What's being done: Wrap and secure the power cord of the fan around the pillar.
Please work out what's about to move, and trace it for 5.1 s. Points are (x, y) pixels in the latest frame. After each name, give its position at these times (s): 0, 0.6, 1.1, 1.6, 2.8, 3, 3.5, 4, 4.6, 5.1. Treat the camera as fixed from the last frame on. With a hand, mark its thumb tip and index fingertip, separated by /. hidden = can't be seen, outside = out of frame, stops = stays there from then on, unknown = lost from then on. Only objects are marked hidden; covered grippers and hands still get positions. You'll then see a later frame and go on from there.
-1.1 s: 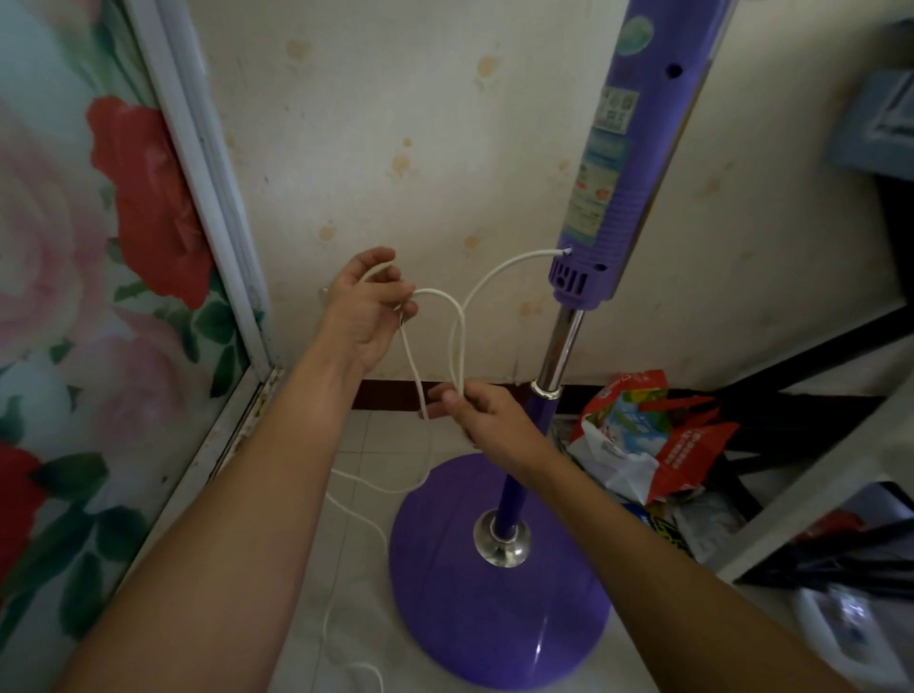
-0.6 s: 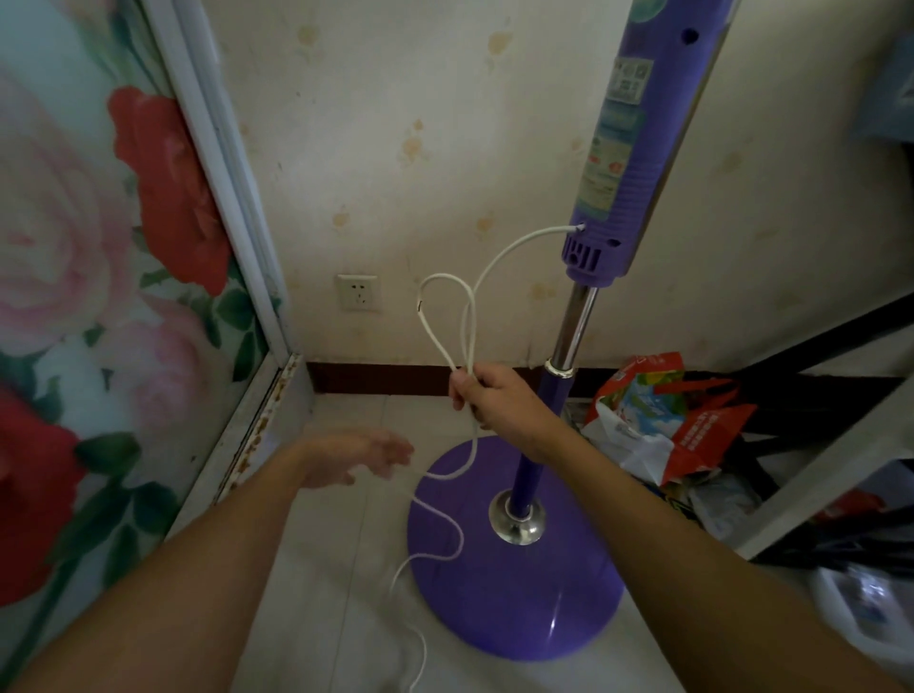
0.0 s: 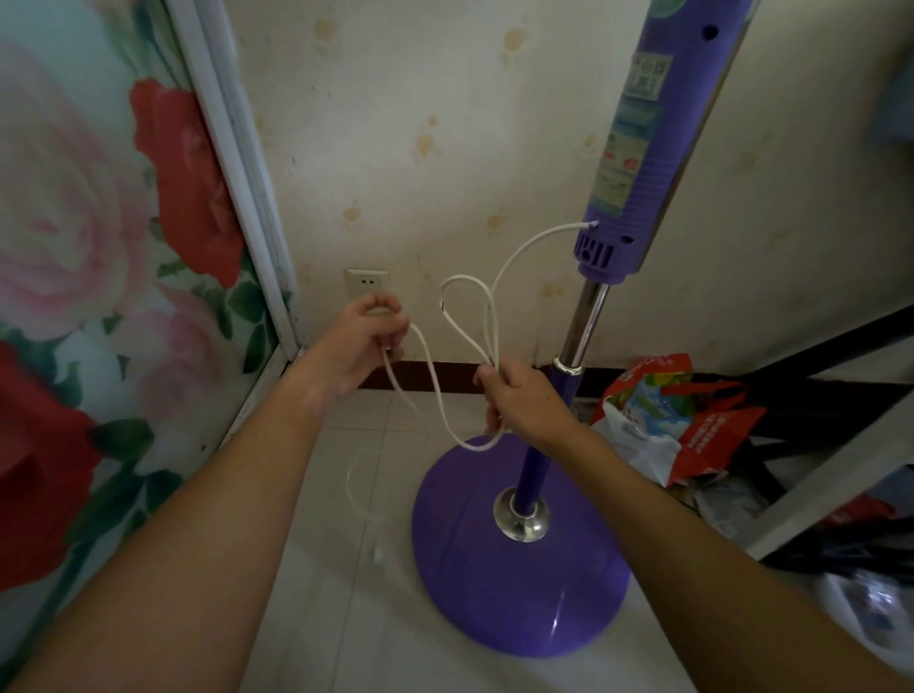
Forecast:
white fan power cord: (483, 357) (485, 354) (485, 355) (483, 362) (494, 363) (504, 357) (569, 389) (621, 376) (641, 401) (626, 405)
left hand: (406, 326)/(397, 314) (423, 300)/(426, 315) (403, 450)/(404, 457) (423, 413)/(426, 422) (473, 307)/(458, 295) (483, 291)/(471, 243) (521, 409)/(531, 357) (593, 381)/(591, 363) (582, 374)/(600, 358) (585, 376)/(613, 381)
right hand: (481, 365)/(478, 388) (477, 372)/(476, 387) (485, 370)/(483, 389) (478, 371)/(474, 387) (474, 379)/(487, 399) (500, 384)/(511, 403) (581, 424)/(587, 421) (620, 403)/(623, 398) (605, 483)/(624, 510) (683, 352)/(679, 362)

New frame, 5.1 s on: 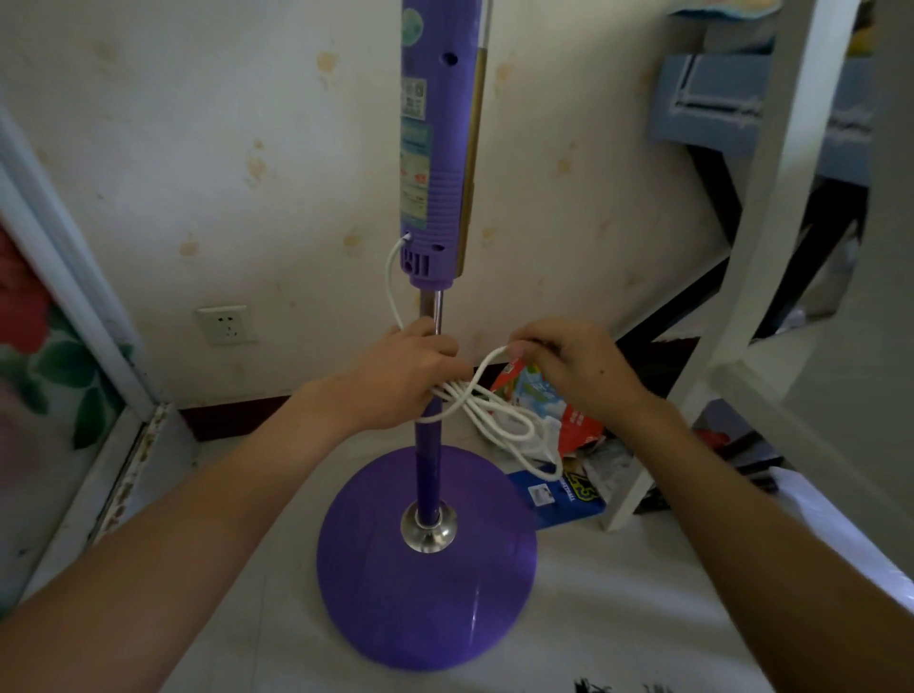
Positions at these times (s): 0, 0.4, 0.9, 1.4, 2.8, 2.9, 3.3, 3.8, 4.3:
white fan power cord: (474, 400) (478, 386) (481, 383) (464, 385) (421, 407) (424, 404) (402, 400) (385, 388) (388, 391)
left hand: (435, 380)/(460, 380) (435, 377)/(445, 354) (433, 378)/(447, 360) (440, 365)/(431, 357) (412, 397)/(442, 366) (406, 350)/(446, 336) (388, 387)/(353, 358) (363, 371)/(359, 356) (375, 367)/(374, 342)
right hand: (511, 342)/(512, 352) (449, 439)/(466, 466) (499, 350)/(496, 349) (463, 407)/(447, 396) (432, 418)/(422, 449) (439, 420)/(428, 448) (411, 422)/(406, 424) (397, 405)/(403, 398) (417, 400)/(424, 393)

